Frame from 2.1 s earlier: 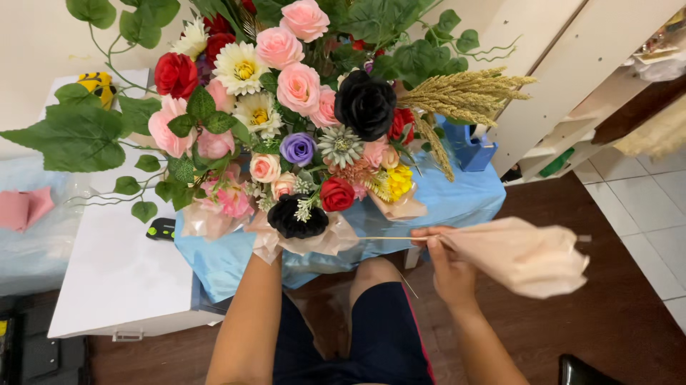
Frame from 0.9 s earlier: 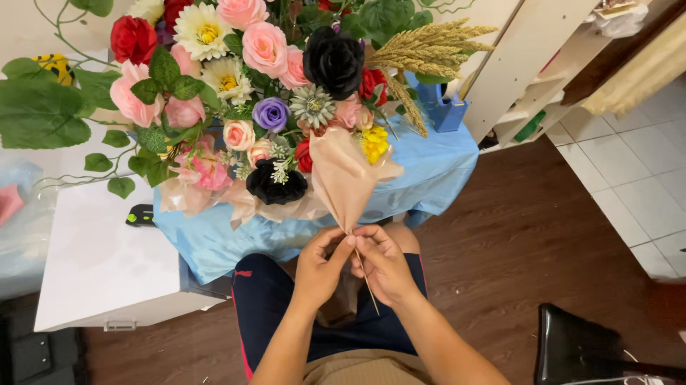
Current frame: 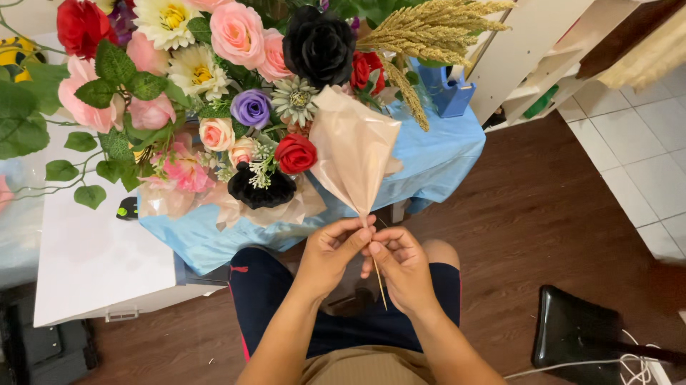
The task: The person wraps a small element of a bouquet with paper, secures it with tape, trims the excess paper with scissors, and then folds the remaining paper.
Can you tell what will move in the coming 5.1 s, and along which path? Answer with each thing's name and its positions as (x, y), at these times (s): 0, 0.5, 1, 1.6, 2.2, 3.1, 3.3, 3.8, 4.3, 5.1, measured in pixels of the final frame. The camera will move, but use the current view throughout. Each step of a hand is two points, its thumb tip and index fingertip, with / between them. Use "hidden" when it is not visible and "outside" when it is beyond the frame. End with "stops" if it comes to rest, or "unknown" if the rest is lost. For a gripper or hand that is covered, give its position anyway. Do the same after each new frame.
peach paper cone: (354, 150) (353, 149) (347, 130) (309, 102) (252, 36) (291, 17) (266, 42) (381, 91) (344, 70) (296, 41)
wooden skewer: (376, 267) (355, 265) (346, 263) (337, 244) (306, 212) (327, 192) (322, 200) (335, 199) (326, 195) (320, 191)
artificial flower bouquet: (242, 75) (242, 75) (242, 75) (242, 75) (242, 75) (242, 75) (242, 75) (242, 45) (230, 45) (221, 46)
left hand: (368, 232)/(373, 222) (349, 232)/(352, 222) (337, 221)/(348, 219) (319, 192)/(326, 185) (277, 154)/(284, 139) (190, 237)/(169, 234) (214, 210)/(190, 225) (247, 227)/(244, 201) (247, 212)/(237, 189) (243, 213)/(226, 194)
right hand: (374, 245)/(374, 236) (354, 259)/(348, 256) (347, 255)/(344, 254) (333, 229)/(327, 229) (300, 196)/(294, 192) (327, 177)/(317, 170) (318, 184)/(309, 178) (341, 197)/(335, 193) (330, 194)/(322, 187) (319, 185)/(311, 173)

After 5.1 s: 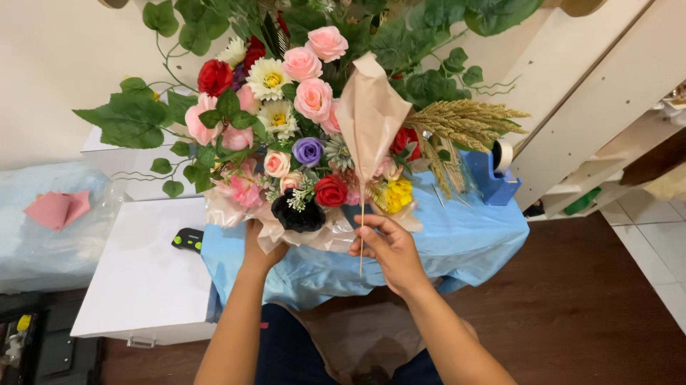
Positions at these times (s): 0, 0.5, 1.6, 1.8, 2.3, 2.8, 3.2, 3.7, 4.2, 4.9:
peach paper cone: (370, 118) (353, 146) (349, 159) (358, 155) (357, 155) (367, 153) (372, 154) (374, 148) (381, 138) (375, 138)
wooden skewer: (362, 235) (364, 281) (377, 297) (375, 288) (375, 289) (378, 294) (379, 291) (390, 287) (402, 285) (399, 298)
left hand: (287, 245)/(277, 226) (344, 254)/(347, 229) (356, 237)/(367, 231) (359, 238)/(367, 235) (360, 233)/(368, 227) (363, 235)/(373, 230) (367, 236)/(376, 232) (374, 231)/(382, 226) (386, 225)/(393, 219) (382, 229)/(389, 222)
right hand: (363, 230)/(358, 219) (363, 273)/(356, 262) (375, 280)/(365, 281) (371, 283)/(375, 284) (376, 279)/(365, 279) (377, 283)/(370, 285) (376, 286)/(375, 288) (389, 287)/(386, 291) (403, 285)/(396, 288) (400, 302)/(394, 304)

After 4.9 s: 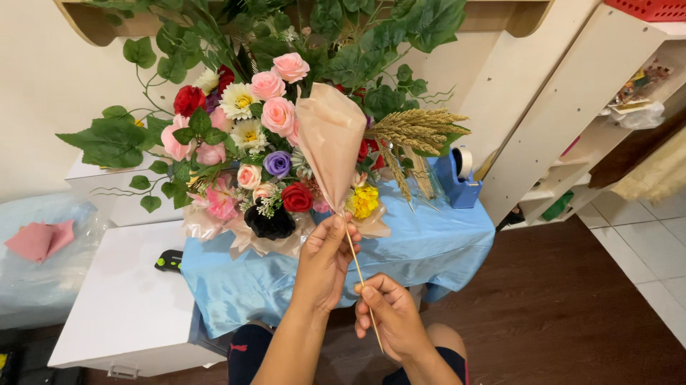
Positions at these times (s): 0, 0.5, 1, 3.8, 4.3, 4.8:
peach paper cone: (329, 141) (285, 146) (303, 149) hidden hidden (379, 51)
wooden skewer: (363, 287) (435, 252) (414, 239) hidden hidden hidden
left hand: (340, 221)/(348, 216) (317, 225)/(321, 210) (321, 224)/(329, 213) unknown
right hand: (364, 289)/(360, 293) (433, 252)/(431, 243) (415, 240)/(411, 239) outside outside outside

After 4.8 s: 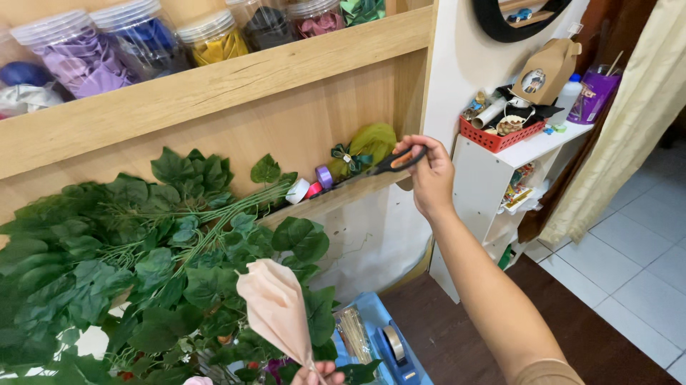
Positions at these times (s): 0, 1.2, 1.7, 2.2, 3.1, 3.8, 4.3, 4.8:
peach paper cone: (278, 310) (245, 369) outside outside outside outside outside outside
black and orange scissors: (386, 165) outside outside outside outside outside outside outside
left hand: (321, 377)/(328, 367) outside outside outside outside outside outside outside
right hand: (417, 144)/(411, 141) outside outside outside outside outside outside outside

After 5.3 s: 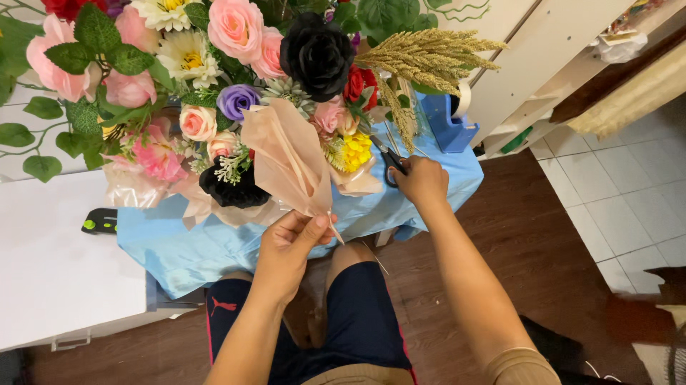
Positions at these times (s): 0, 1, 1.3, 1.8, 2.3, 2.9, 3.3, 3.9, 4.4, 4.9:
peach paper cone: (287, 156) (286, 152) (280, 134) (266, 105) (283, 92) (276, 91) (266, 93) (253, 94) (258, 88) (253, 91)
black and orange scissors: (391, 161) (403, 160) (411, 206) (396, 261) (371, 290) (356, 278) (351, 276) (343, 273) stops
left hand: (326, 216)/(329, 217) (328, 215)/(332, 206) (334, 195)/(338, 186) (318, 185)/(316, 174) (309, 181)/(297, 179) (302, 172)/(286, 179) (294, 170)/(276, 183) (289, 183)/(270, 183) (292, 187)/(275, 171) (295, 191)/(279, 184)
right hand: (392, 173)/(406, 170) (403, 174)/(417, 183) (409, 221)/(408, 218) (418, 308)/(367, 273) (387, 329)/(366, 323) (362, 309)/(350, 310) (354, 303)/(346, 309) (339, 305)/(340, 299) (333, 301)/(341, 297) (331, 304)/(346, 298)

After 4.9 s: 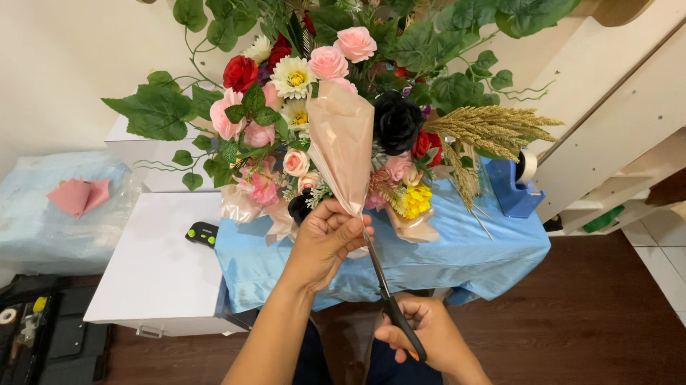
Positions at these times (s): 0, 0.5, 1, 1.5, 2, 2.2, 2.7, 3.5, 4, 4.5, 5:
peach paper cone: (341, 144) (333, 149) (348, 149) (345, 152) (348, 155) (353, 157) (352, 159) (359, 158) (365, 160) (360, 152) (356, 163)
black and orange scissors: (388, 298) (386, 298) (387, 298) (387, 299) (388, 300) (388, 301) (388, 300) (390, 297) (389, 293) (387, 284) (378, 300)
left hand: (359, 223)/(347, 216) (355, 228)/(344, 222) (358, 231)/(351, 228) (360, 233)/(350, 231) (361, 238)/(351, 235) (363, 238)/(355, 235) (364, 239)/(354, 236) (368, 238)/(358, 234) (371, 239)/(362, 234) (366, 227)/(360, 224) (361, 240)/(355, 237)
right hand: (375, 333)/(389, 331) (370, 331)/(384, 332) (370, 327)/(386, 328) (372, 325)/(391, 331) (370, 327)/(391, 332) (371, 326)/(390, 331) (372, 325)/(390, 329) (372, 320)/(393, 327) (370, 319)/(385, 326) (366, 309)/(383, 319) (356, 325)/(376, 340)

